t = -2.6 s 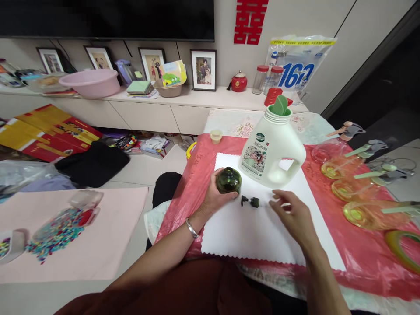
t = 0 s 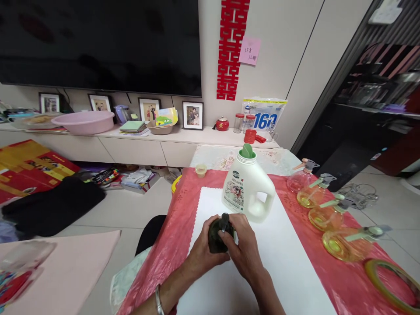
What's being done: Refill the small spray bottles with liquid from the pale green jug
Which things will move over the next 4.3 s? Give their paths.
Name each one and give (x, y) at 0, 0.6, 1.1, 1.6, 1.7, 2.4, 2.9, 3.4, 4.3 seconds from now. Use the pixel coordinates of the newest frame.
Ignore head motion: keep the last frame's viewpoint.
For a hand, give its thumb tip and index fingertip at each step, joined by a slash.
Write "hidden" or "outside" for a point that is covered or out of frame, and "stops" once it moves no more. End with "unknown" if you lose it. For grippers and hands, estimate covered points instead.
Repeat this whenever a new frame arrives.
left hand: (231, 255)/(218, 217) (225, 235)/(220, 221) (225, 231)/(222, 222) (220, 229)/(223, 223) (221, 230)/(224, 222) (226, 230)/(224, 221) (223, 231)/(222, 221) (225, 235)/(219, 220) (226, 230)/(223, 222)

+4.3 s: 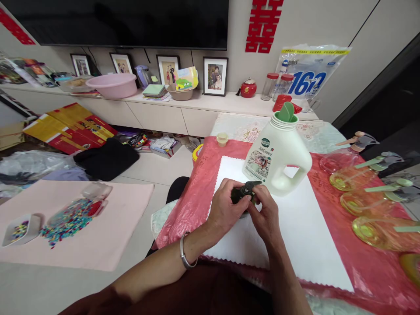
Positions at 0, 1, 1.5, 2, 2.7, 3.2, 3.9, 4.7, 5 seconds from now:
dark green bottle: (243, 204) (245, 203) (245, 203) (250, 202) (291, 199) (314, 206) (342, 214) stops
black pump head with tube: (249, 189) (249, 191) (249, 192) (249, 191) (320, 188) (347, 196) (379, 207) stops
left hand: (247, 197)/(244, 190) (245, 198)/(244, 191) (247, 198)/(242, 192) (246, 197)/(242, 191) (236, 202)/(236, 194) (238, 209)/(241, 202) (237, 210)/(242, 203) (237, 210)/(244, 205) (237, 211)/(244, 206)
right hand: (249, 197)/(247, 195) (248, 197)/(247, 191) (249, 199)/(248, 192) (238, 206)/(245, 185) (278, 205)/(295, 187) unknown

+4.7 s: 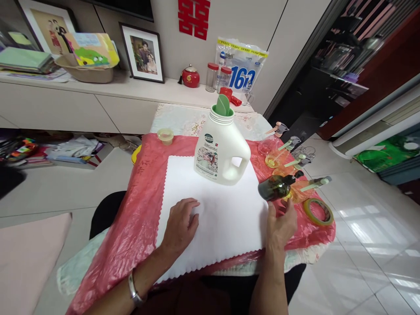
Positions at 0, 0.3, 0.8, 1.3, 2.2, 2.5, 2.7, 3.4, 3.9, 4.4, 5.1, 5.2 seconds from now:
left hand: (193, 214)/(199, 205) (193, 215)/(199, 207) (186, 212)/(192, 201) (188, 213)/(186, 188) (174, 207)/(167, 185) (168, 208)/(167, 183) (175, 209)/(175, 184) (178, 208)/(178, 183) stops
right hand: (272, 201)/(285, 198) (235, 208)/(235, 203) (211, 203)/(211, 198) (218, 202)/(225, 188) (212, 200)/(222, 183) (221, 199)/(231, 180) (222, 202)/(227, 181) (221, 202)/(223, 179) (222, 203)/(224, 178) (221, 203)/(223, 179) stops

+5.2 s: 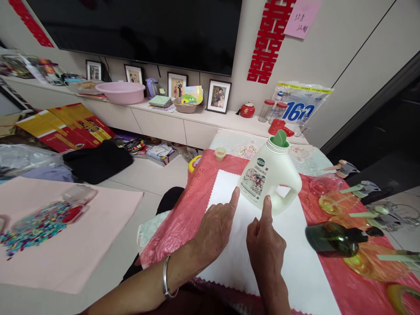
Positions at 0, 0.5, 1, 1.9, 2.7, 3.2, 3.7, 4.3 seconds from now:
dark green bottle: (330, 240) (330, 240) (330, 240) (330, 240) (330, 240) (331, 238) (324, 237) (313, 235)
black pump head with tube: (362, 235) (362, 235) (362, 235) (362, 235) (362, 235) (362, 233) (354, 228) (341, 221)
left hand: (226, 214)/(235, 191) (224, 214)/(233, 191) (224, 212)/(230, 200) stops
right hand: (261, 223)/(266, 198) (260, 222)/(265, 198) (287, 207)/(302, 196) (289, 176)/(288, 185) (326, 245)/(339, 247) (317, 231)/(356, 246) unknown

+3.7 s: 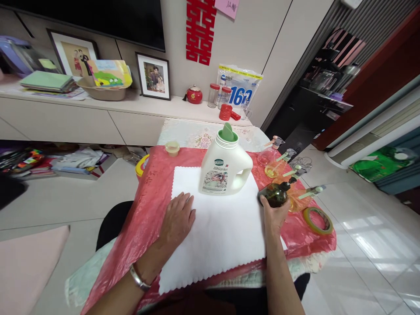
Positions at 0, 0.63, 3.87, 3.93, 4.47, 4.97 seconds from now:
dark green bottle: (271, 198) (264, 200) (260, 206) (263, 196) (267, 141) (259, 134)
black pump head with tube: (286, 185) (280, 184) (179, 188) stops
left hand: (191, 208)/(193, 198) (191, 208)/(193, 199) (180, 189)/(185, 185) (183, 191)/(187, 186) (185, 192)/(191, 188) (186, 192)/(191, 188)

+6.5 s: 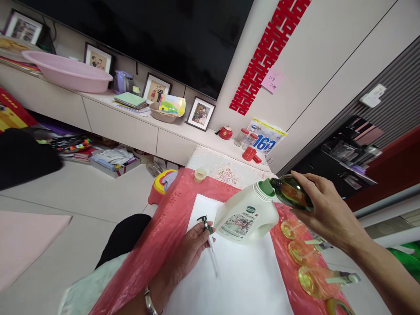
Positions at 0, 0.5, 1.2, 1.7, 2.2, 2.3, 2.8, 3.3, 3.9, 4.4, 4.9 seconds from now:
right hand: (297, 202)/(292, 174) (299, 201)/(291, 174) (299, 200)/(291, 174) (302, 201)/(291, 175) (301, 200)/(291, 174) (301, 200)/(291, 174) (302, 200)/(290, 174) (304, 199)/(291, 173) (304, 198)/(291, 174) stops

